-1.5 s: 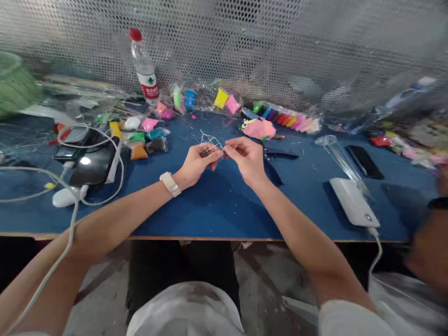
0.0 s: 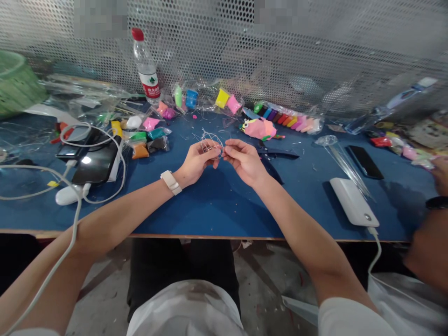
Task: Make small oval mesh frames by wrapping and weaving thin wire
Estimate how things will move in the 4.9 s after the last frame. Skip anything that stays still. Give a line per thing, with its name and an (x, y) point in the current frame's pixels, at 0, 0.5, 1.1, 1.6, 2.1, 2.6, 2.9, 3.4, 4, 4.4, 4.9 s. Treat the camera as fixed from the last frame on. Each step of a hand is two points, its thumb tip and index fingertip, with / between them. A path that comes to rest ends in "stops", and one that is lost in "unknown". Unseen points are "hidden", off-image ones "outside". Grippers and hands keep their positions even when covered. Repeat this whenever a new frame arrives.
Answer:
oval wire mesh frame: (211, 145) (215, 144) (218, 154) (218, 157) (220, 161) (220, 164) (221, 165) (223, 164) (223, 164) (223, 166) (226, 167)
left hand: (226, 151)/(218, 149) (222, 151)/(209, 133) (217, 150)/(219, 150) (216, 152)/(222, 152) (216, 153)/(222, 154) (217, 153)/(222, 155) (218, 153)/(222, 155) (217, 153)/(221, 155) (216, 152)/(221, 155) (215, 154)/(220, 157) (218, 154)/(218, 161)

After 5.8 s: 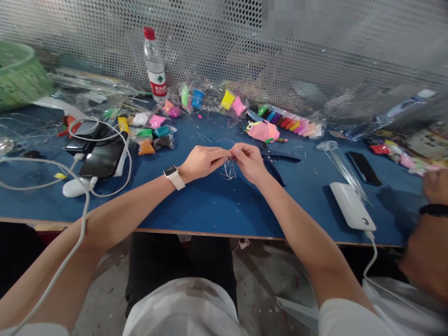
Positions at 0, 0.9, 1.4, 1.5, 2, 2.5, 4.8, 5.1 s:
oval wire mesh frame: (228, 168) (228, 165) (225, 158) (226, 156) (223, 158) (225, 156) (213, 157) (214, 155)
left hand: (223, 155)/(230, 158) (221, 151)/(229, 155) (219, 144)/(226, 142) (218, 141)/(225, 145) (225, 151)/(226, 154) (225, 153)/(225, 157) unknown
right hand: (232, 148)/(232, 157) (231, 149)/(231, 152) (230, 146)/(234, 148) (229, 145)/(234, 148) (229, 148)/(233, 151) (231, 146)/(234, 151) (220, 160)/(230, 158) (221, 159)/(230, 158)

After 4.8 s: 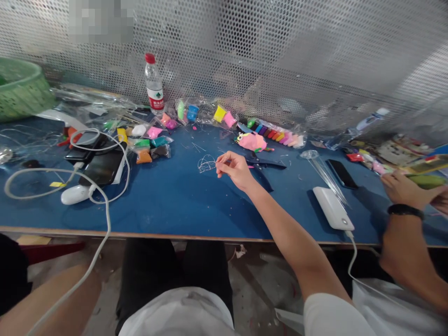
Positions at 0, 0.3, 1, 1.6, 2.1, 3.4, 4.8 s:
oval wire mesh frame: (207, 164) (208, 163) (215, 164) (213, 164) (213, 162) (206, 152) (207, 155)
right hand: (213, 167)/(223, 165) (215, 166)/(223, 165) (216, 170)/(225, 166) (215, 165)/(225, 165) (218, 160)/(222, 165) (214, 162)/(216, 166) (206, 168)/(216, 172)

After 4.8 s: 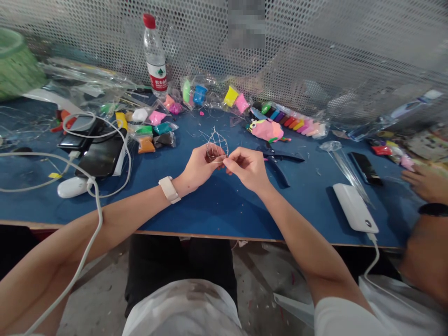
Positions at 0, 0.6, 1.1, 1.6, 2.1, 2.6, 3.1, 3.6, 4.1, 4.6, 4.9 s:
oval wire mesh frame: (217, 147) (219, 147) (222, 145) (227, 145) (222, 147) (222, 143) (220, 143) (224, 145) (227, 138) stops
left hand: (226, 160)/(222, 158) (226, 163)/(224, 155) (222, 157)/(227, 152) (219, 152)/(226, 149) (217, 151)/(217, 152) (217, 150)/(216, 151) (222, 154)/(218, 153) (219, 155)/(219, 153) (221, 150)/(221, 152) (218, 150)/(217, 151) (218, 153)/(219, 153)
right hand: (218, 162)/(227, 167) (219, 160)/(227, 166) (222, 158)/(233, 165) (227, 154)/(238, 167) (225, 160)/(241, 170) (223, 162)/(234, 169) (233, 149)/(234, 151) (229, 149)/(230, 154) (232, 145)/(233, 153) stops

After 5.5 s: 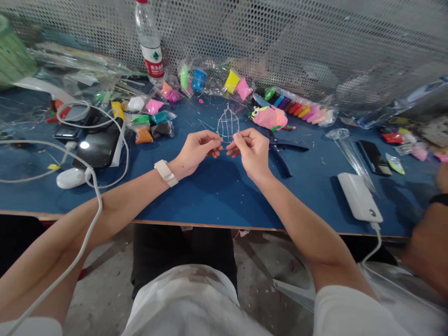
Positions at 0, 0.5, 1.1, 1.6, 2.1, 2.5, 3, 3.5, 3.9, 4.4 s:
oval wire mesh frame: (228, 126) (227, 128) (231, 125) (230, 126) (230, 127) (225, 132) (223, 134) (222, 132) (223, 129) (218, 128)
left hand: (220, 143)/(221, 142) (224, 143)/(221, 144) (220, 142)/(223, 142) (219, 141)/(221, 144) (220, 139)/(214, 136) stops
right hand: (232, 129)/(234, 140) (231, 130)/(233, 140) (232, 130)/(236, 139) (231, 132)/(235, 140) (233, 133)/(235, 140) (227, 135)/(232, 143) (226, 138)/(231, 145) (224, 136)/(229, 146) (229, 135)/(233, 145) (225, 137)/(228, 147)

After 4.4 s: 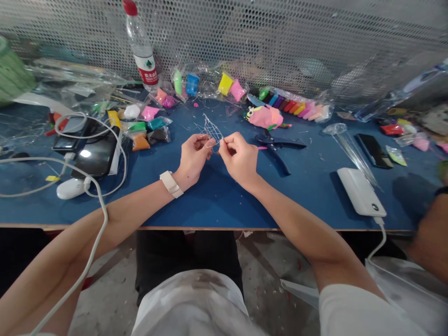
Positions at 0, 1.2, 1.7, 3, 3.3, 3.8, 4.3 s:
oval wire mesh frame: (213, 132) (218, 132) (222, 132) (217, 145) (211, 153) stops
left hand: (216, 139)/(210, 139) (214, 145)/(216, 142) (216, 145)/(213, 136) (212, 151)/(213, 154) (205, 160)/(207, 163) stops
right hand: (220, 139)/(223, 150) (223, 137)/(229, 148) (225, 138)/(228, 143) (224, 146)/(223, 148) (219, 158)/(220, 161) stops

